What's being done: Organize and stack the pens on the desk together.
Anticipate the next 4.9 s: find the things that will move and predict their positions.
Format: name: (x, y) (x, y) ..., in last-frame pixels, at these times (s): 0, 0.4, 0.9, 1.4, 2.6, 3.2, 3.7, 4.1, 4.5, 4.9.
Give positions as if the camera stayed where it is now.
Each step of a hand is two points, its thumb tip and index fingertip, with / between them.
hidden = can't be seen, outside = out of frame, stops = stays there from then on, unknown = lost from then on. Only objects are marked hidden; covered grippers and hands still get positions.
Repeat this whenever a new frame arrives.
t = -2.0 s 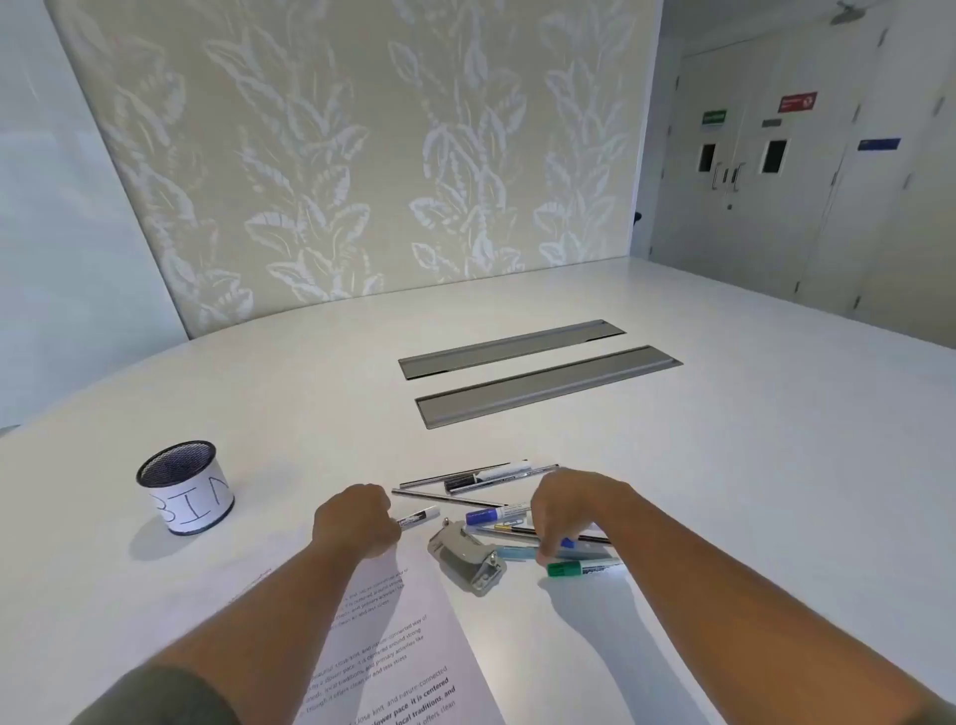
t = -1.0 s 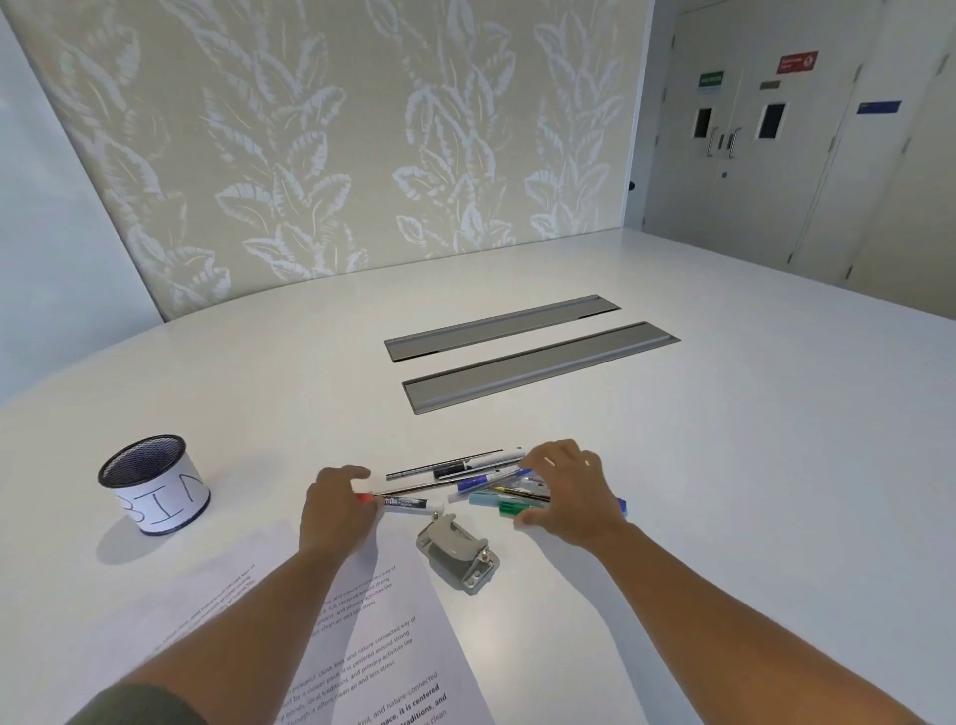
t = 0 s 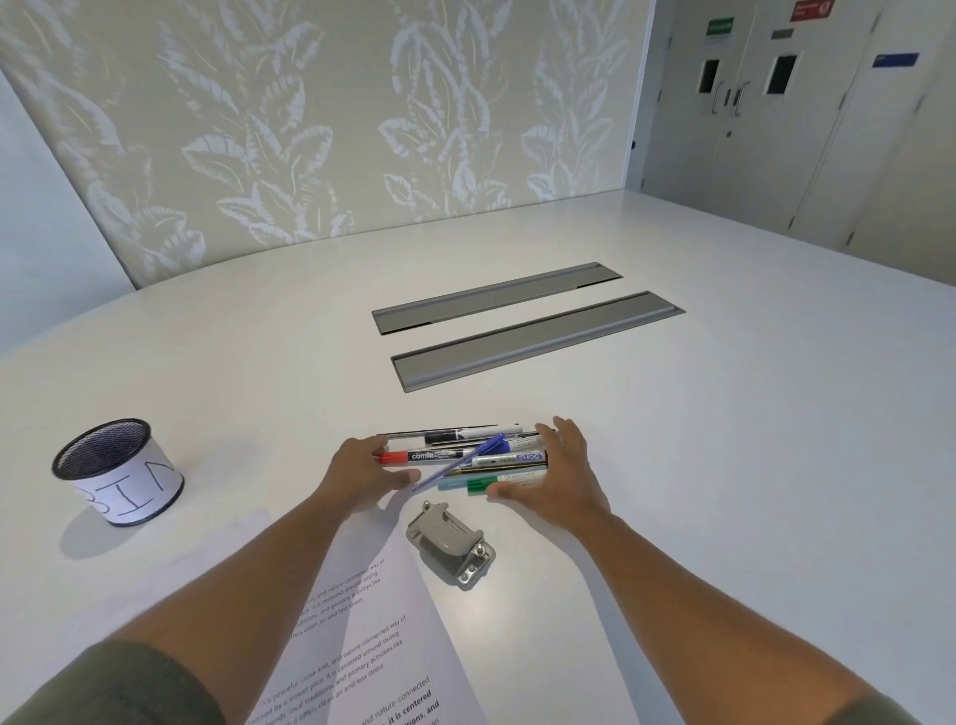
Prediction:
bunch of pens and markers: (465, 454) (466, 450) (462, 452) (463, 451) (468, 431) (481, 417) (512, 394) (525, 385) (536, 391) (537, 392)
left hand: (419, 475)/(393, 470) (430, 466)/(395, 430) (420, 446)/(388, 437) (422, 436)/(379, 440) (470, 443)/(418, 393) (479, 434)/(461, 400) (514, 401)/(477, 359) (540, 395)/(522, 366) (546, 388)/(523, 365) (521, 369)/(495, 359)
right hand: (488, 488)/(536, 425) (480, 474)/(523, 421) (485, 446)/(528, 419) (466, 459)/(503, 424) (463, 448)/(488, 417) (473, 427)/(497, 407) (508, 406)/(537, 389) (519, 407)/(546, 389) (523, 410)/(568, 395) (514, 401)/(569, 385)

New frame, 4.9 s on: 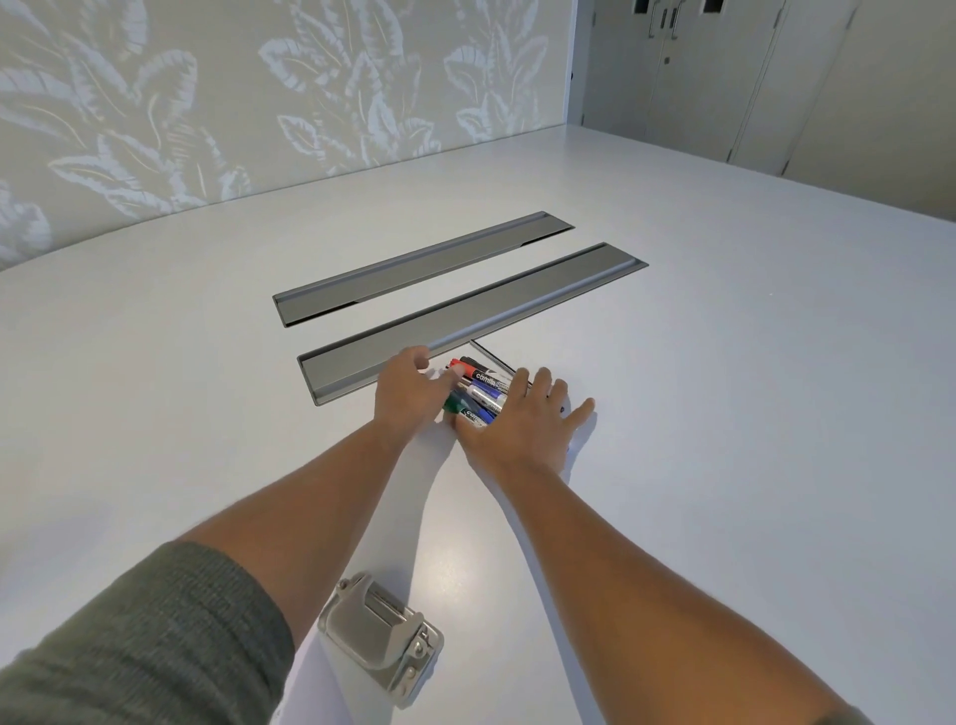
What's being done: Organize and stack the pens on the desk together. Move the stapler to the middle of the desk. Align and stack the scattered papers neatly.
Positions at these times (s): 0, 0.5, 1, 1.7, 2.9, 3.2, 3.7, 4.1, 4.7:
bunch of pens and markers: (484, 390) (483, 392) (507, 411) stops
grey metal hole punch (stapler): (379, 635) (379, 635) (379, 635) (375, 652) (248, 532) (200, 515) (174, 533) (149, 604) (149, 604)
stack of printed paper sheets: (311, 698) (311, 698) (311, 698) (311, 698) (311, 698) (311, 698) (311, 698) (311, 698) outside
left hand: (461, 363)/(429, 352) (439, 367)/(416, 377) (385, 434)/(399, 430) (325, 621)/(361, 569) (230, 505)/(254, 475) (194, 501)/(220, 472) (198, 517)/(201, 494) (197, 548)/(143, 540) outside/(52, 719)
right hand: (456, 408)/(523, 377) (449, 414)/(518, 379) (420, 419)/(461, 392) (374, 586)/(409, 586) (317, 505)/(315, 461) (291, 480)/(288, 467) (285, 480)/(279, 449) (289, 507)/(313, 459) (243, 716)/(287, 612)

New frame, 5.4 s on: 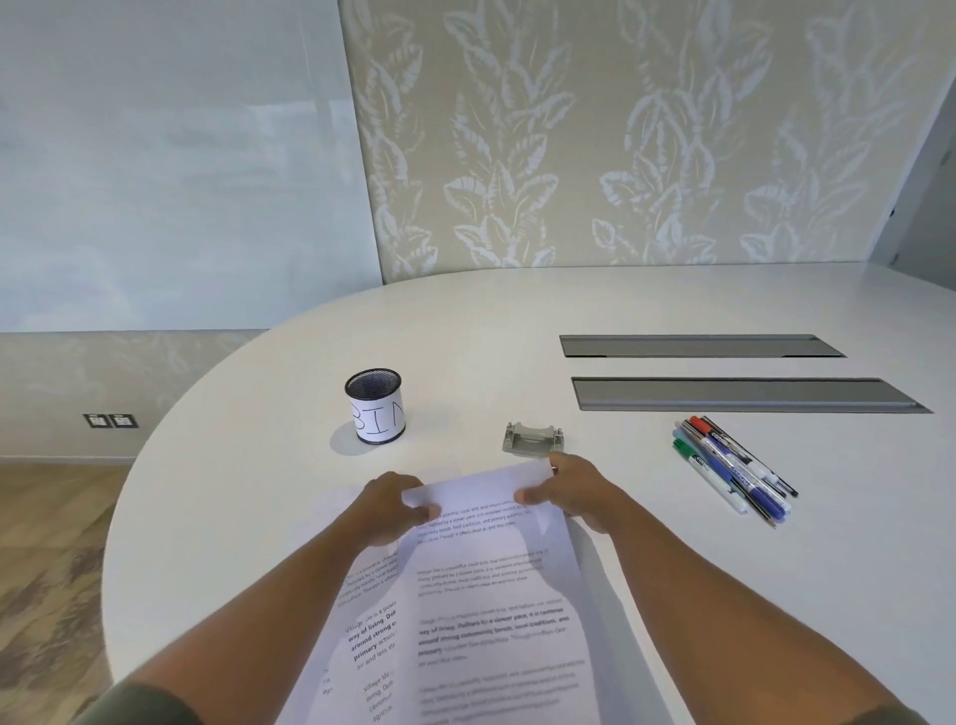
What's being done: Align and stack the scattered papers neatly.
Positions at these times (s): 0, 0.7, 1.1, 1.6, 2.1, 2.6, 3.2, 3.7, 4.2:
stack of printed paper sheets: (485, 605) (478, 596) (469, 606) (460, 586) (470, 574) (469, 568) (456, 507) (475, 398) (487, 426)
left hand: (439, 508)/(422, 511) (350, 555)/(280, 514) (341, 564)/(312, 544) (344, 492)/(353, 490) (351, 532)/(304, 508) (354, 532)/(343, 536) (364, 408)/(407, 426) (436, 365)/(428, 351) (455, 413)/(450, 393)
right hand: (520, 505)/(527, 485) (512, 509)/(510, 486) (496, 503)/(495, 490) (484, 488)/(484, 471) (511, 478)/(513, 458) (516, 482)/(516, 463) (524, 429)/(526, 421) (531, 345)/(545, 332) (539, 413)/(550, 397)

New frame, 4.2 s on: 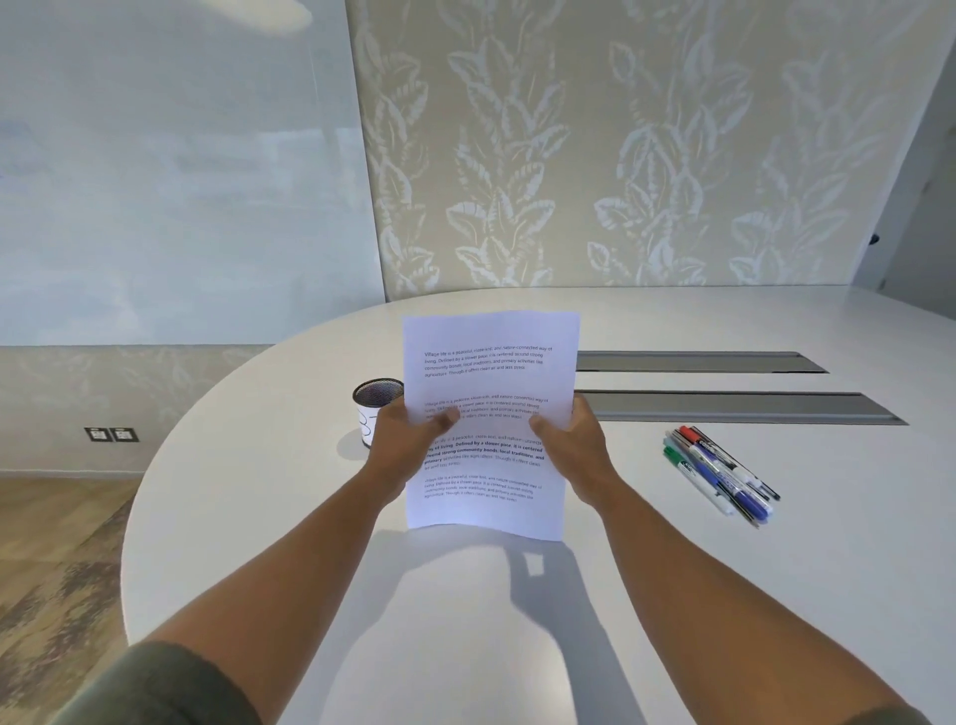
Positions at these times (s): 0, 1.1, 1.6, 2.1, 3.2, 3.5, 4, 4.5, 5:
stack of printed paper sheets: (488, 426) (543, 368) (525, 370) (490, 408) (486, 445) (480, 430) (503, 407) (546, 404) (573, 433)
left hand: (458, 415)/(454, 398) (447, 422)/(440, 421) (458, 399)/(451, 386) (421, 407)/(412, 400) (411, 459)/(412, 458) (415, 446)/(414, 443) (445, 436)/(439, 433) (460, 423)/(453, 423) (503, 442)/(508, 445)
right hand: (536, 416)/(546, 402) (572, 415)/(579, 391) (565, 418)/(580, 393) (579, 427)/(587, 408) (571, 500)/(571, 480) (575, 452)/(588, 449) (558, 446)/(563, 431) (607, 448)/(599, 417) (643, 451)/(630, 430)

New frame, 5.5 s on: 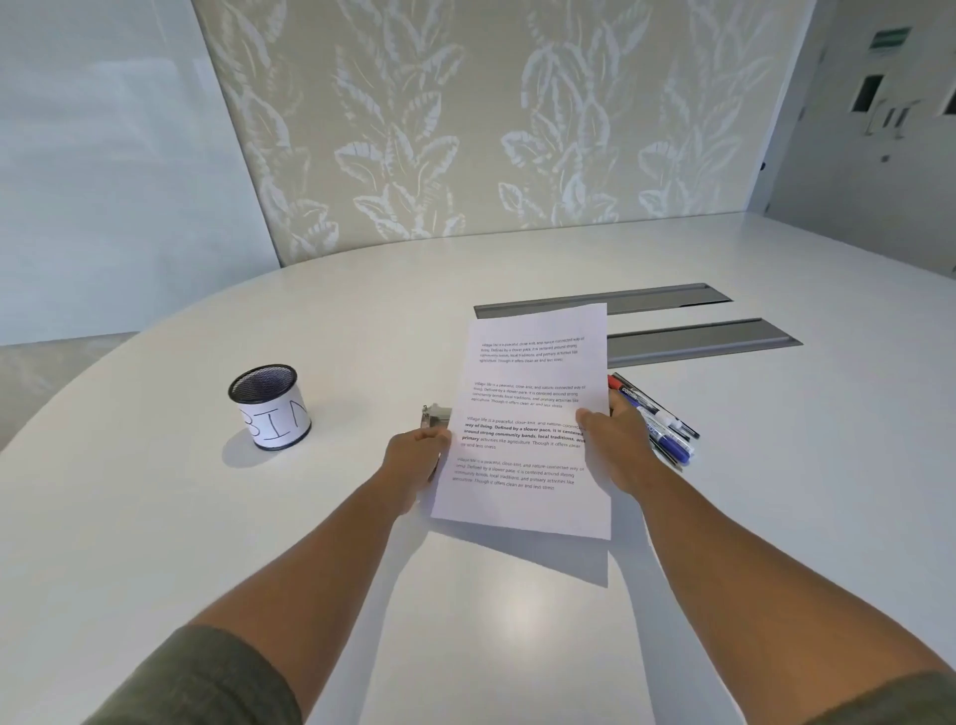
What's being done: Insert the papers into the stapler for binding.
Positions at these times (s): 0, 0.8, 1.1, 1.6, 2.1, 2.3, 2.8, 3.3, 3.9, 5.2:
grey metal hole punch (stapler): (438, 417) (447, 403) (445, 412) (417, 422) (389, 446) (382, 450) (375, 458) (373, 482) (378, 514) (382, 516)
stack of printed paper sheets: (529, 416) (540, 428) (540, 422) (522, 429) (500, 434) (499, 437) (483, 454) (471, 492) (478, 520) (466, 524)
left hand: (449, 440)/(457, 437) (451, 417)/(452, 423) (436, 411)/(439, 422) (392, 427)/(400, 426) (363, 442)/(373, 443) (357, 446)/(367, 448) (353, 450)/(366, 454) (358, 467)/(363, 473) (362, 493)/(364, 499) (381, 497)/(374, 504)
right hand: (580, 419)/(572, 397) (590, 437)/(583, 407) (590, 430)/(586, 405) (571, 419)/(566, 401) (553, 419)/(548, 405) (551, 417)/(547, 403) (535, 427)/(530, 415) (519, 463)/(516, 449) (522, 474)/(518, 449) (494, 484)/(498, 471)

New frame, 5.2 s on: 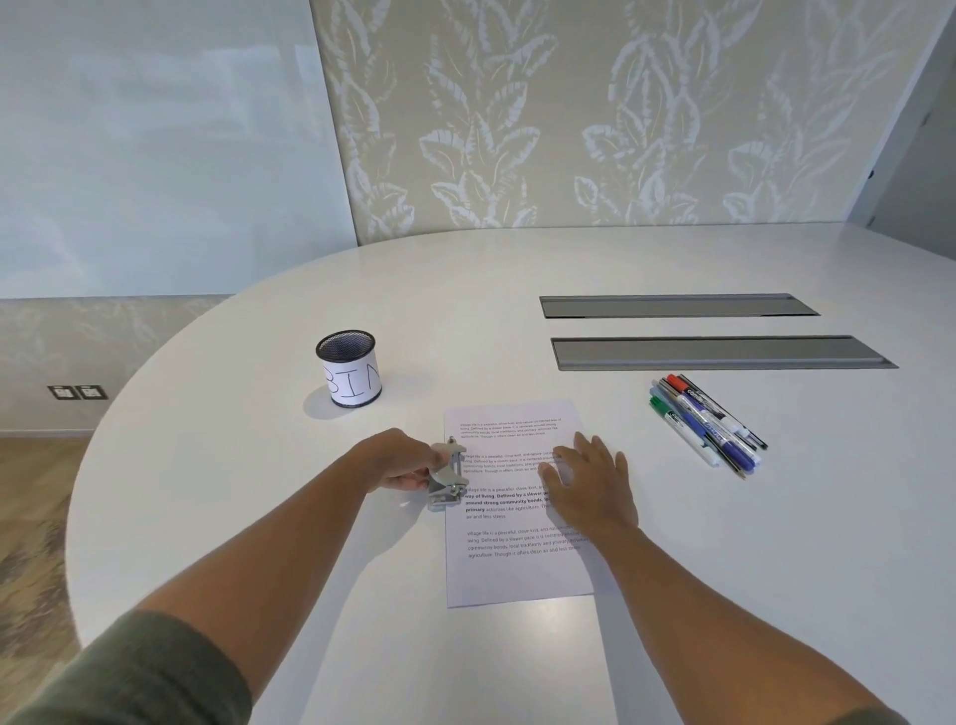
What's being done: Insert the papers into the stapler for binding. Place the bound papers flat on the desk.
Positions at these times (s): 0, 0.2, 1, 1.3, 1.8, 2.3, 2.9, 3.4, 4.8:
stack of printed paper sheets: (518, 498) (517, 498) (517, 498) (517, 498) (517, 498) (517, 498) (522, 495) (551, 498) (555, 361)
left hand: (443, 460)/(435, 466) (440, 468)/(431, 471) (445, 465)/(399, 477) (445, 470)/(401, 473) (451, 460)/(412, 473) (412, 449)/(407, 482) (451, 520)/(445, 525) (502, 508)/(495, 504) (486, 376)/(478, 365)
right hand: (549, 465)/(553, 453) (549, 466)/(553, 453) (549, 467)/(553, 456) (549, 467)/(553, 455) (547, 467)/(553, 456) (547, 460)/(565, 445) (552, 471)/(572, 455) (581, 474)/(603, 464) (620, 372)/(626, 352)

